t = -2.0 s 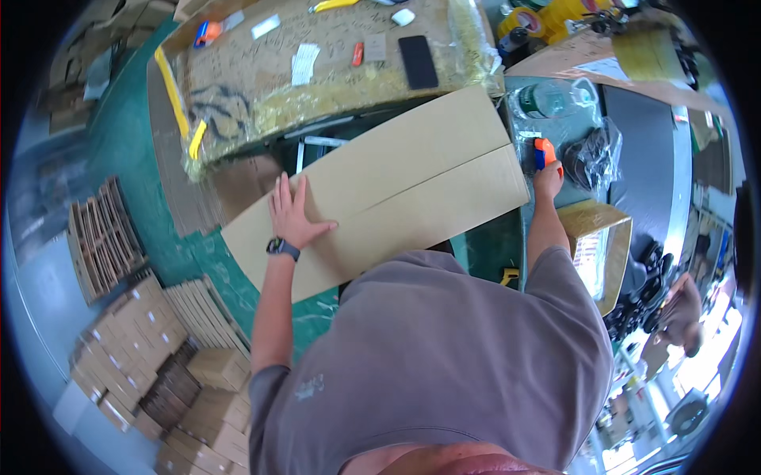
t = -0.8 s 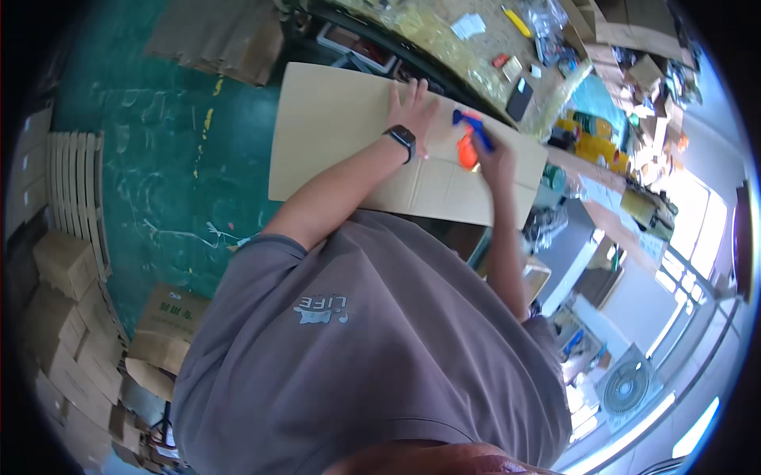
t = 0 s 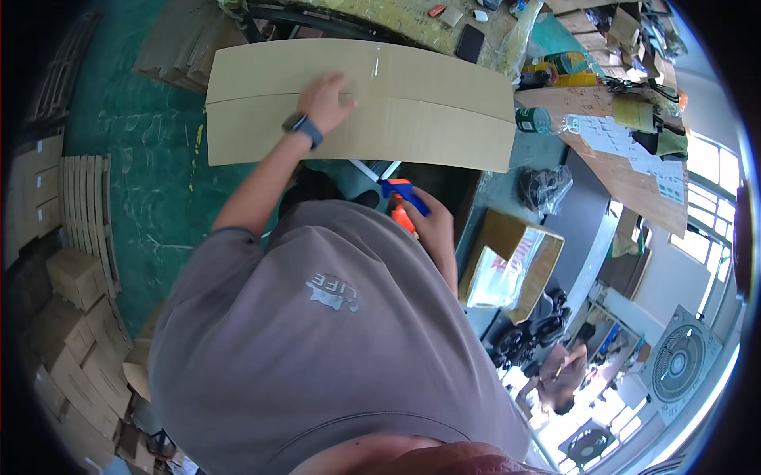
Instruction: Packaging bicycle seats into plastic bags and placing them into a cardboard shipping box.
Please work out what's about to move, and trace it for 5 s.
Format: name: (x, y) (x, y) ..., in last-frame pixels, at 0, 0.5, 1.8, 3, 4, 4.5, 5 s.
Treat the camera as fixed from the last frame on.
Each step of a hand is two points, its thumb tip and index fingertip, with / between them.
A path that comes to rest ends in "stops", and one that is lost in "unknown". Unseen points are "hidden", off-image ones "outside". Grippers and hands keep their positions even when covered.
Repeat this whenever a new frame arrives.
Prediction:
large cardboard shipping box: (363, 104) (350, 127) (370, 110) (408, 102) (357, 71) (380, 86) (414, 132)
orange and blue tape dispenser: (404, 204) (415, 203) (497, 114) (519, 167) (519, 174) stops
left hand: (359, 110)/(350, 85) (376, 190)/(393, 156) (231, 69)/(195, 77) (417, 84)/(390, 61) (46, 171)/(49, 153) (201, 84)/(219, 90) (371, 149)/(371, 153)
right hand: (407, 204)/(419, 189) (420, 239)/(418, 202) (511, 124)/(501, 110) (519, 181)/(523, 167) (637, 256)/(640, 222) (519, 193)/(495, 180) (485, 266)/(478, 255)

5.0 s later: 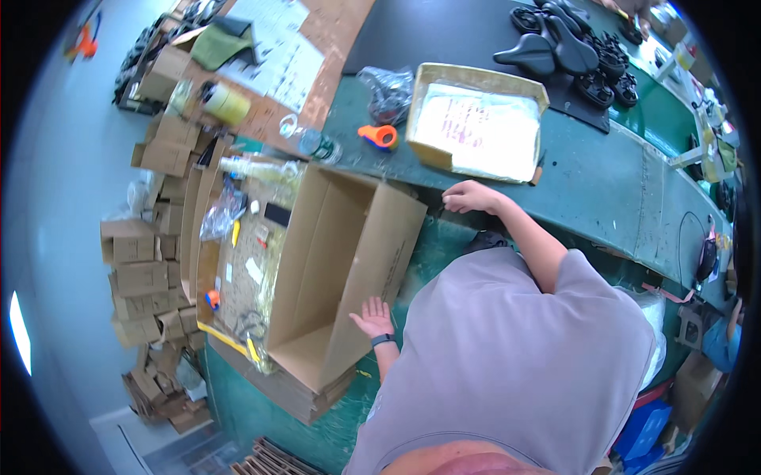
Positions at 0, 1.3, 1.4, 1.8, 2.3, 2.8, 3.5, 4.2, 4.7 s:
large cardboard shipping box: (339, 273) (359, 228) (360, 235) (338, 230) (330, 207) stops
black bicycle seat: hidden (599, 182) (595, 190) (592, 203) (563, 197) (566, 167) (562, 130) (550, 98) (511, 64)
clear plastic bag with red print: hidden hidden hidden hidden hidden (483, 139) (478, 133) (478, 128) (493, 62)
left hand: (345, 314)/(363, 300) (355, 190)/(329, 220) (360, 185)/(337, 206) (330, 169)/(323, 166) (522, 150)/(516, 145) (518, 145)/(517, 146) (506, 134)/(505, 139) (431, 92)/(441, 94) (440, 10)/(443, 6)
right hand: (447, 198)/(444, 199) (620, 177)/(597, 182) (611, 186)/(591, 195) (572, 213)/(598, 218) (554, 200)/(545, 208) (550, 177)/(547, 175) (546, 142)/(539, 135) (532, 119)/(524, 112) (546, 62)/(545, 64)

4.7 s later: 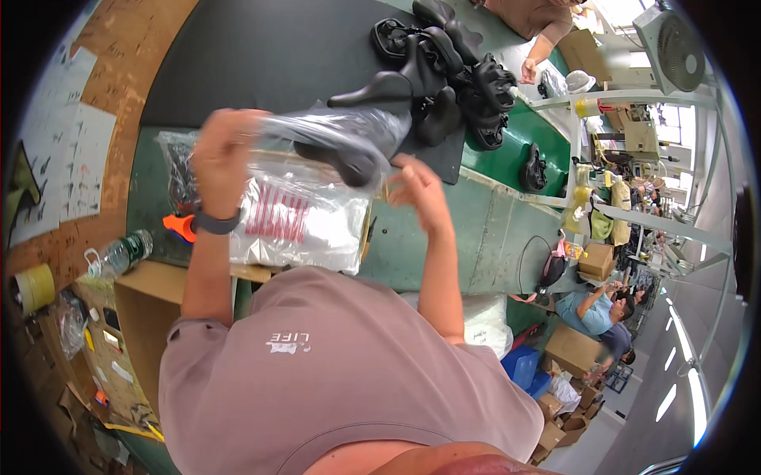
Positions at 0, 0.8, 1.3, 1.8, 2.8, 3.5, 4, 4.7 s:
black bicycle seat: (351, 145) (205, 110) (205, 110) (205, 110) hidden hidden hidden hidden
black bicycle seat: hidden (428, 230) (404, 283) (372, 228) (234, 95) (240, 96) stops
black bicycle seat: (378, 91) (378, 91) (378, 91) (378, 91) (386, 102) (433, 168) (394, 267) (338, 193)
clear plastic bag with red print: (327, 140) (208, 107) (208, 107) (208, 107) hidden hidden hidden hidden
clear plastic bag with red print: hidden (292, 211) (298, 211) (290, 207) (230, 98) (238, 95) stops
clear plastic bag with red print: hidden hidden hidden hidden (310, 215) (298, 203) (307, 200) (279, 189)
left hand: (252, 129)/(258, 118) (352, 227)/(347, 218) (351, 234)/(345, 228) (320, 220)/(323, 224) (205, 143)/(196, 128) (350, 228)/(342, 221) (340, 217)/(337, 218) (318, 207)/(321, 212)
right hand: (401, 175)/(399, 162) (425, 258)/(446, 249) (403, 288)/(389, 294) (354, 272)/(370, 252) (363, 112)/(368, 84) (441, 197)/(460, 190) (388, 303)/(400, 308) (345, 262)/(361, 239)

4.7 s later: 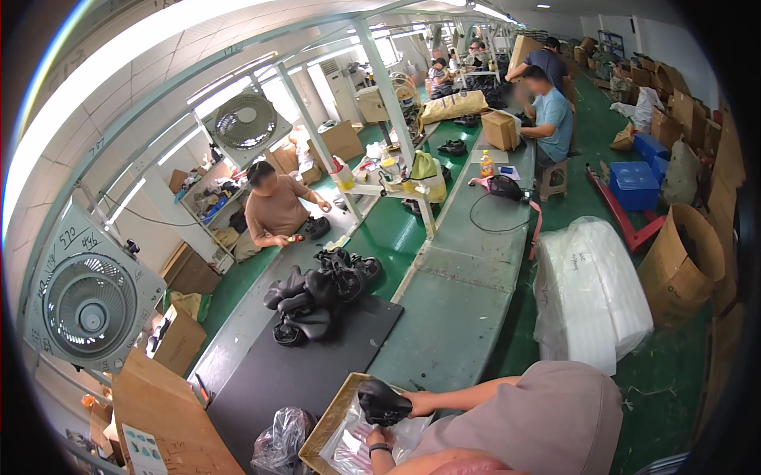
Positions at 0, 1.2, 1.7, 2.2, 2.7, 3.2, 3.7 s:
black bicycle seat: (383, 403) (371, 351) (331, 381) (304, 410) stops
black bicycle seat: hidden hidden hidden (373, 296) (459, 361) (462, 374) (428, 372)
clear plastic bag with red print: (366, 442) (362, 427) (321, 389) (302, 416) stops
left hand: (377, 421)/(383, 420) (292, 388)/(294, 388) (275, 393)/(282, 393) (352, 419)/(349, 417) (393, 406)/(395, 408) (390, 426)/(387, 429) (390, 435)/(388, 437)
right hand: (410, 416)/(400, 399) (374, 363)/(360, 353) (338, 326)/(344, 319) (365, 295)/(375, 283) (488, 360)/(482, 354) (481, 373)/(465, 353) (433, 401)/(425, 402)

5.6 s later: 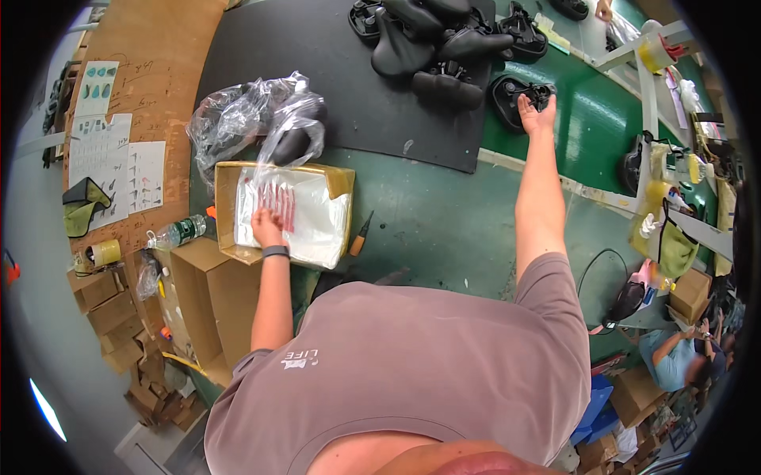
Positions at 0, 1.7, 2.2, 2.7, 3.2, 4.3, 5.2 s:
black bicycle seat: (521, 101) (370, 260) (359, 247) (334, 214) (300, 212) (236, 131) (236, 131)
black bicycle seat: hidden hidden hidden hidden hidden (439, 139) (371, 206)
clear plastic bag with red print: hidden (300, 197) (300, 199) (296, 198) (259, 223) (235, 135) (235, 135)
left hand: (255, 216)/(256, 213) (313, 228)/(315, 228) (320, 225)/(318, 223) (299, 223)/(304, 224) (240, 271)/(241, 270) (316, 227)/(311, 223) (298, 223)/(306, 224)
right hand: (533, 86)/(513, 85) (344, 304)/(343, 298) (331, 299)/(338, 286) (305, 272)/(318, 249) (298, 256)/(302, 230) (413, 182)/(425, 180) (320, 274)/(333, 258)

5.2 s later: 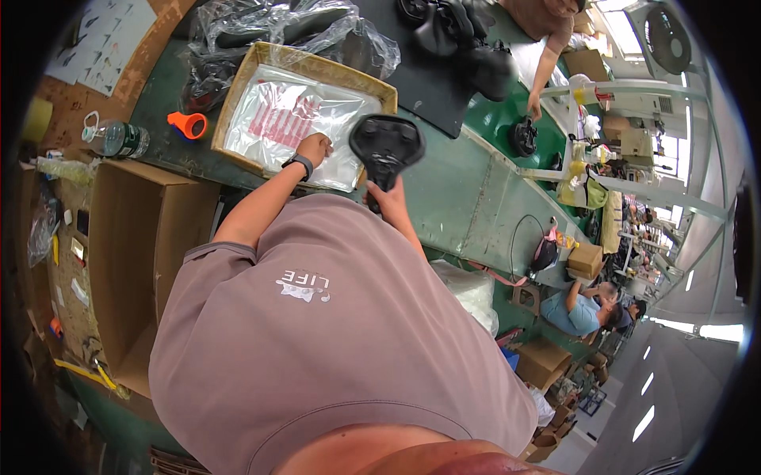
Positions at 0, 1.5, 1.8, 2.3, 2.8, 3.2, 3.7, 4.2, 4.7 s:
black bicycle seat: (385, 150) (303, 20) (303, 20) (303, 20) (303, 20) hidden hidden hidden hidden
black bicycle seat: hidden (484, 101) (478, 106) (399, 206) (415, 183) (360, 135) (367, 105) (304, 10) (298, 16)
clear plastic bag with red print: (300, 125) (301, 22) (301, 22) (301, 22) (301, 22) hidden hidden hidden hidden
clear plastic bag with red print: hidden (338, 104) (313, 113) (307, 123) (305, 122) (306, 118) (343, 113) (302, 11) (289, 22)
left hand: (326, 137)/(330, 143) (317, 71)/(309, 62) (360, 140)/(353, 135) (349, 140)/(347, 140) (343, 143)/(340, 143) (316, 125)/(315, 128) (286, 138)/(296, 135) (284, 28)/(283, 32) (316, 122)/(314, 120)
right hand: (367, 184)/(379, 173) (513, 96)/(500, 92) (507, 126)/(491, 112) (413, 216)/(401, 220) (421, 211)/(403, 209) (349, 170)/(368, 144) (361, 144)/(365, 126) (427, 100)/(439, 89) (487, 50)/(501, 66)

